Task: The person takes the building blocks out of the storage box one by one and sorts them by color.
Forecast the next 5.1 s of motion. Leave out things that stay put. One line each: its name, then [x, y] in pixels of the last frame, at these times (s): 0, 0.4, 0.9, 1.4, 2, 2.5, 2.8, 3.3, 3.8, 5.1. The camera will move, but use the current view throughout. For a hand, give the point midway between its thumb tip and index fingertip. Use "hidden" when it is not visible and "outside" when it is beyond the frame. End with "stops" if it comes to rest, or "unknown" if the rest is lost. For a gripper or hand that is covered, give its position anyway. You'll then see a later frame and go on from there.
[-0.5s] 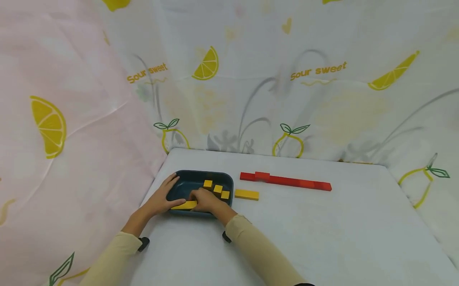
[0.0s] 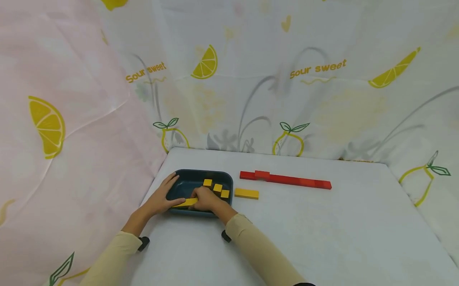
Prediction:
long yellow block: [186, 203] [186, 201] [186, 202] [187, 200] [187, 195] [188, 185] [190, 181] [198, 177] [241, 180] [273, 198]
right hand: [186, 205] [185, 204] [185, 205] [185, 203] [185, 197] [186, 187] [187, 182] [194, 180] [237, 182] [270, 200]

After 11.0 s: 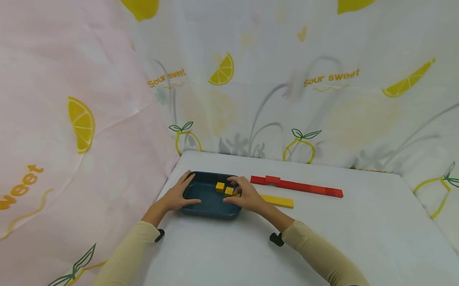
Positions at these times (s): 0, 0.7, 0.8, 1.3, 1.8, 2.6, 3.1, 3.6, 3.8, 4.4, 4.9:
small yellow cube: [220, 187] [220, 187] [220, 187] [217, 189] [216, 191] [215, 191] [211, 194] [211, 192] [211, 191] [212, 188] [212, 186]
right hand: [222, 190] [206, 185] [207, 185] [207, 193] [208, 194] [206, 194] [202, 197] [201, 195] [202, 193] [202, 190] [201, 188]

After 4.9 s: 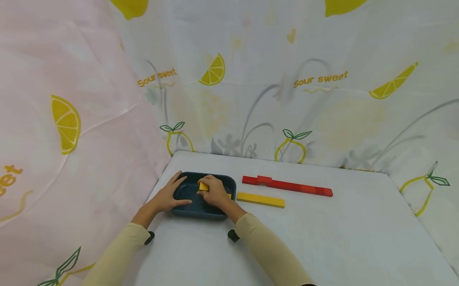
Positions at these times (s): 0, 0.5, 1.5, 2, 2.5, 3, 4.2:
small yellow cube: [204, 187] [203, 184] [233, 180] [263, 185] [288, 190] [294, 194] [291, 200]
right hand: [192, 189] [191, 186] [223, 182] [254, 189] [278, 193] [284, 197] [283, 204]

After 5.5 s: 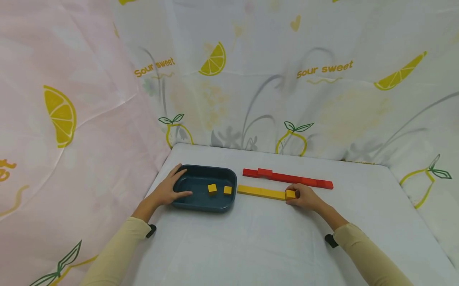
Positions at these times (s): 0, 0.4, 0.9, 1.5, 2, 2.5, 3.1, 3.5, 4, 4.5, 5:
right hand: [283, 197] [282, 197] [282, 197] [282, 197] [283, 196] [284, 185] [220, 187] [201, 183] stops

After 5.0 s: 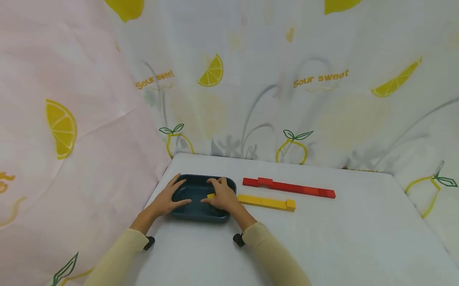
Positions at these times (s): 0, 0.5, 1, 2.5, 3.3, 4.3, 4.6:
right hand: [200, 192] [199, 195] [201, 202] [199, 201] [200, 199] stops

